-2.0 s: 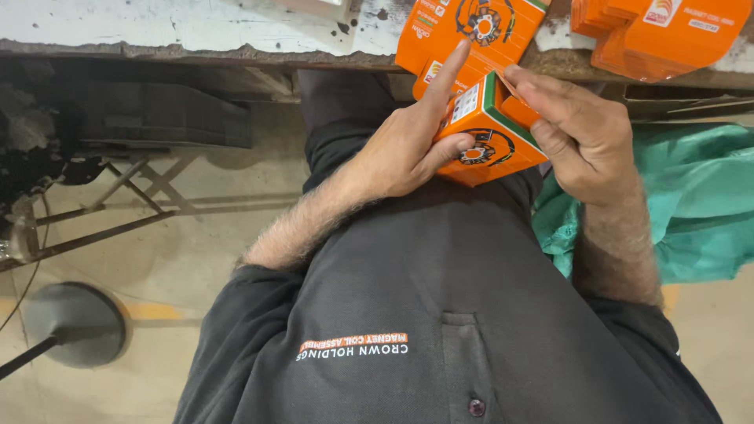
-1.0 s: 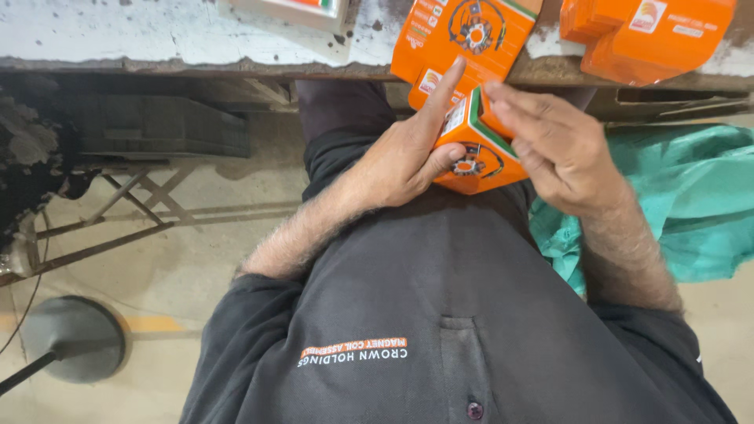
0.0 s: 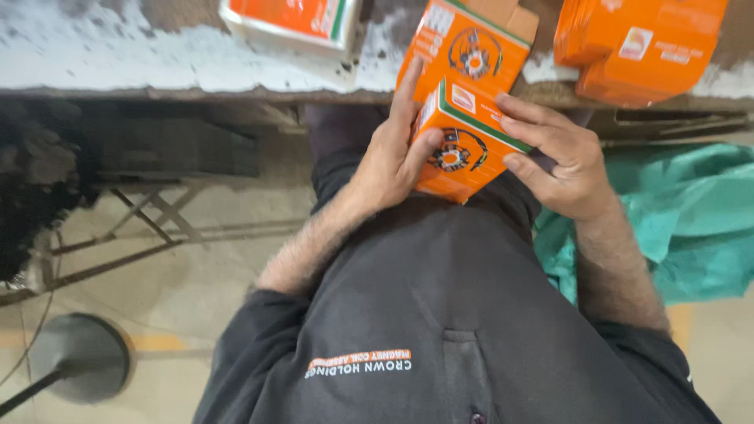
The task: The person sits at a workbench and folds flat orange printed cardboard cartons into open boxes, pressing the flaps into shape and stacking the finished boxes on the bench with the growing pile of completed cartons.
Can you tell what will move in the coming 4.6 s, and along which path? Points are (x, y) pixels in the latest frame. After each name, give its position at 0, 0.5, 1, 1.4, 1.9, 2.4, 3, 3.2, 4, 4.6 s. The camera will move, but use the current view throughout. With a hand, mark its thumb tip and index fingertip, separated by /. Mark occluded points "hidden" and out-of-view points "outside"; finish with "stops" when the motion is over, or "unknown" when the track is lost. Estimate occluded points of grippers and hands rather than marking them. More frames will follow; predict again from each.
orange printed carton: (467, 141) (450, 133) hidden hidden hidden hidden hidden hidden hidden hidden
orange printed carton: (469, 49) (469, 49) (462, 61) (471, 53) (499, 22) (445, 64) (471, 143) (467, 138) (494, 183) (507, 185)
left hand: (437, 132)/(408, 63) (418, 130)/(412, 49) outside (483, 102)/(449, 18) (472, 84)/outside (404, 65)/(369, 10) (449, 132)/(432, 93) (443, 119)/(426, 85) (484, 178)/(457, 58) (459, 176)/(442, 93)
right hand: (506, 158)/(506, 126) (582, 97)/(584, 55) (501, 108)/(503, 81) (478, 44)/(480, 5) (432, 2)/outside (462, 39)/outside (517, 109)/(478, 105) (512, 114)/(482, 113) (480, 164)/(478, 124) (509, 156)/(503, 124)

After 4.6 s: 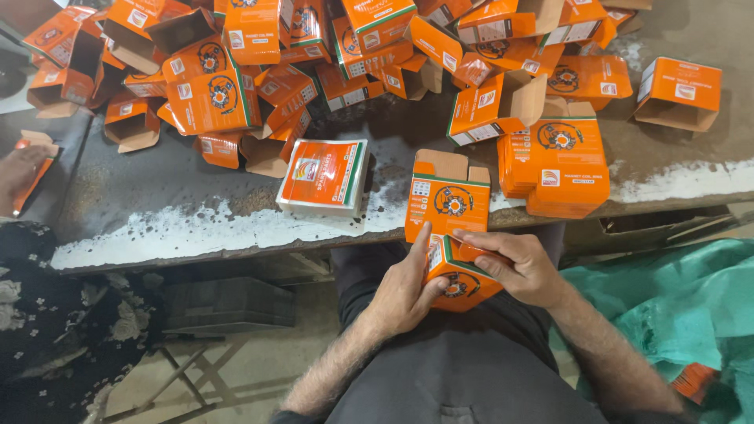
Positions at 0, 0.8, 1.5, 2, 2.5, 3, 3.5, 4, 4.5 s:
orange printed carton: (462, 273) (440, 269) (439, 259) hidden hidden hidden hidden hidden hidden
orange printed carton: (449, 197) (449, 197) (449, 197) (449, 197) (446, 204) (425, 174) (413, 226) (428, 250) (431, 264)
left hand: (445, 281)/(420, 225) (424, 267)/(398, 221) (351, 245)/(329, 216) (388, 262)/(362, 226) (451, 233)/(429, 194) (418, 219)/(398, 186) (400, 239)/(364, 197) (425, 259)/(405, 234) (428, 258)/(377, 192)
right hand: (478, 261)/(465, 238) (466, 271)/(449, 245) (453, 233)/(435, 204) (489, 163)/(487, 144) (441, 202)/(440, 175) (376, 188)/(376, 145) (434, 209)/(445, 159) (447, 231)/(447, 237) (451, 246)/(462, 246)

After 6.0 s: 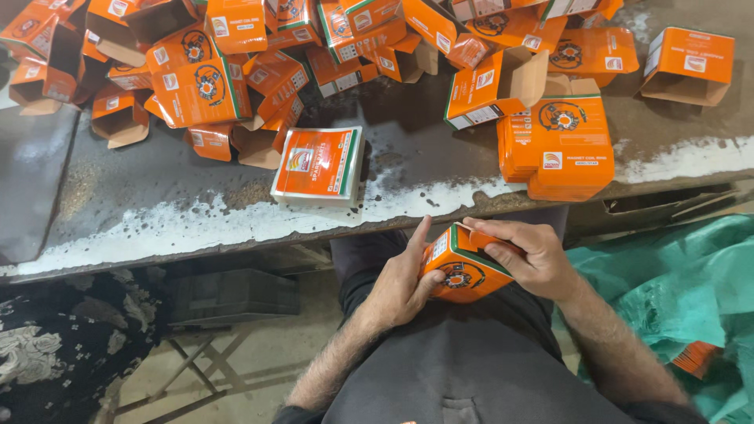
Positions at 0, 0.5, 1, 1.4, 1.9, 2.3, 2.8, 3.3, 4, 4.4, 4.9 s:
orange printed carton: (467, 264) (452, 263) (443, 259) (438, 251) (457, 235) hidden hidden hidden hidden hidden hidden
stack of flat orange cartons: (556, 139) (556, 139) (556, 139) (556, 139) (556, 139) (556, 139) (533, 153) (463, 173) (432, 186) (422, 177) (422, 177)
orange printed carton: hidden hidden hidden hidden hidden hidden hidden hidden (435, 183) (428, 157) (387, 168)
left hand: (442, 273)/(421, 217) (434, 260)/(415, 213) (418, 260)/(394, 219) (411, 260)/(384, 218) (376, 253)/(350, 215) (397, 263)/(371, 223) (452, 230)/(440, 185) (460, 154)/(421, 113) (440, 201)/(400, 159) (432, 198)/(388, 157) (381, 213)/(354, 189)
right hand: (486, 250)/(475, 227) (465, 267)/(448, 233) (472, 264)/(465, 237) (476, 261)/(468, 214) (472, 207)/(455, 175) unknown

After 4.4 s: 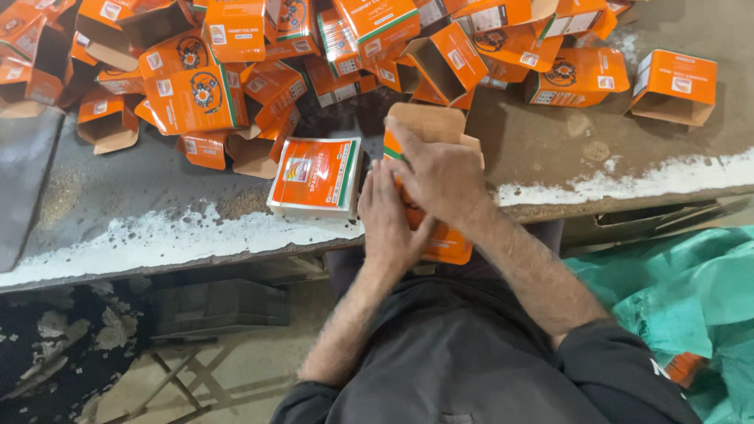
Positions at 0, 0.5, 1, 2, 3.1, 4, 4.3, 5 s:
stack of flat orange cartons: (443, 218) (443, 218) (443, 218) (443, 218) (443, 218) (443, 218) (443, 218) (440, 202)
orange printed carton: (430, 171) (393, 183) (446, 238) (447, 271) (453, 278) (452, 243) hidden hidden
left hand: (433, 212)/(390, 170) (383, 226)/(356, 202) (442, 275)/(403, 208) (450, 288)/(399, 207) (438, 287)/(408, 229) (360, 261)/(333, 218) (392, 271)/(355, 226) (442, 225)/(400, 183)
right hand: (390, 169)/(392, 119) (378, 228)/(402, 185) (476, 234)/(471, 202) (459, 280)/(458, 256) (472, 288)/(456, 253) (468, 196)/(447, 162) unknown

